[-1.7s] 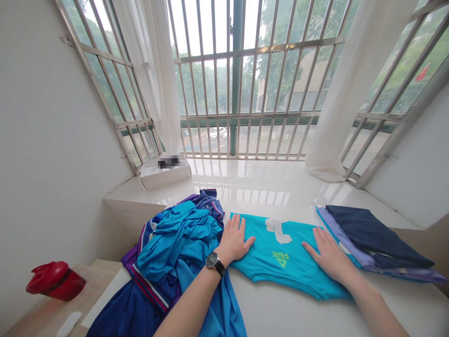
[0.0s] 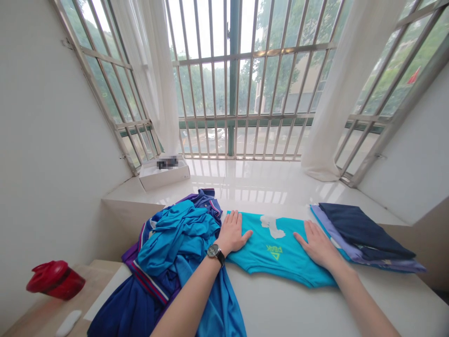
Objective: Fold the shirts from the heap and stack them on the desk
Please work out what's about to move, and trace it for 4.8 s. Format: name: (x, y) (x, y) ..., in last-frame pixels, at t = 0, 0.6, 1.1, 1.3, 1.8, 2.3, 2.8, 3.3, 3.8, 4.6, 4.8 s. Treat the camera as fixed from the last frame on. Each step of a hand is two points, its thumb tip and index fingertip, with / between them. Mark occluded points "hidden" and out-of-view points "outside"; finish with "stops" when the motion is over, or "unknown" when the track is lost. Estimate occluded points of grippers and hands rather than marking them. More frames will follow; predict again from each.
turquoise shirt with green logo: (279, 249) (279, 249) (282, 254) (283, 254) (281, 254) (282, 258) (301, 256) (302, 255) (293, 257) stops
left hand: (252, 231)/(241, 213) (247, 232)/(238, 216) (232, 236)/(227, 229) (236, 240)/(227, 233) (234, 240)/(232, 235) (238, 239)/(241, 229) (258, 258)/(269, 260) (255, 261)/(262, 251) (261, 251)/(266, 252) (268, 265)/(264, 263) (269, 265)/(264, 265)
right hand: (296, 235)/(305, 222) (299, 240)/(310, 228) (300, 241)/(311, 228) (300, 241)/(312, 229) (301, 240)/(312, 229) (268, 224)/(266, 224) (237, 220)/(247, 220) (251, 214)/(253, 219) (258, 217)/(261, 222) (258, 214)/(261, 218) (259, 215)/(260, 216)

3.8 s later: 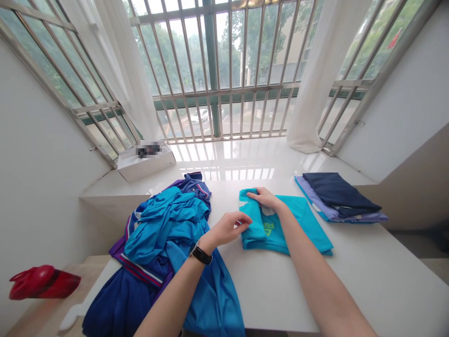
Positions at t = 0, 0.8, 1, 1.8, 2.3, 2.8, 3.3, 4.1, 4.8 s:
turquoise shirt with green logo: (279, 225) (280, 224) (280, 225) (289, 222) (291, 220) (289, 220) (290, 220) (289, 218) (275, 226)
left hand: (248, 225)/(253, 225) (256, 236)/(253, 235) (257, 237)/(253, 236) (260, 226)/(259, 221) (265, 228)/(266, 218) (266, 230)/(267, 214) (267, 231)/(266, 213) (266, 236)/(260, 216) unknown

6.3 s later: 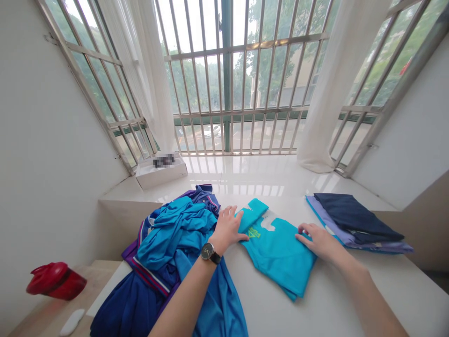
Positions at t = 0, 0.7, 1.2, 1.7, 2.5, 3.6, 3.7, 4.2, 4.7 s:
turquoise shirt with green logo: (277, 248) (270, 241) (269, 241) (266, 239) (262, 235) (260, 230) stops
left hand: (250, 239)/(243, 213) (281, 296)/(270, 269) (271, 286)/(266, 273) unknown
right hand: (297, 234)/(299, 235) (288, 252)/(299, 257) (281, 242)/(288, 250) (282, 253)/(281, 255) (284, 249)/(288, 257) (284, 234)/(284, 240) (281, 230)/(281, 236) (280, 228)/(288, 237) (281, 233)/(282, 237)

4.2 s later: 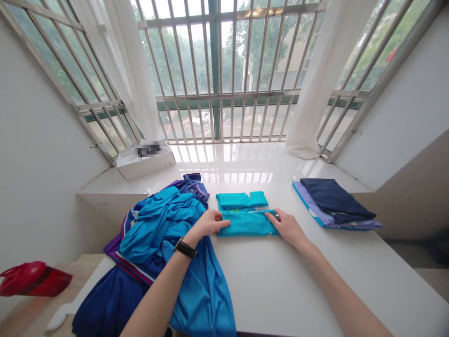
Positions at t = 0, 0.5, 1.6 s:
left hand: (233, 222)/(222, 226) (230, 217)/(223, 222) (227, 219)/(232, 209)
right hand: (267, 213)/(274, 222) (268, 218)/(269, 221) (270, 215)/(264, 211)

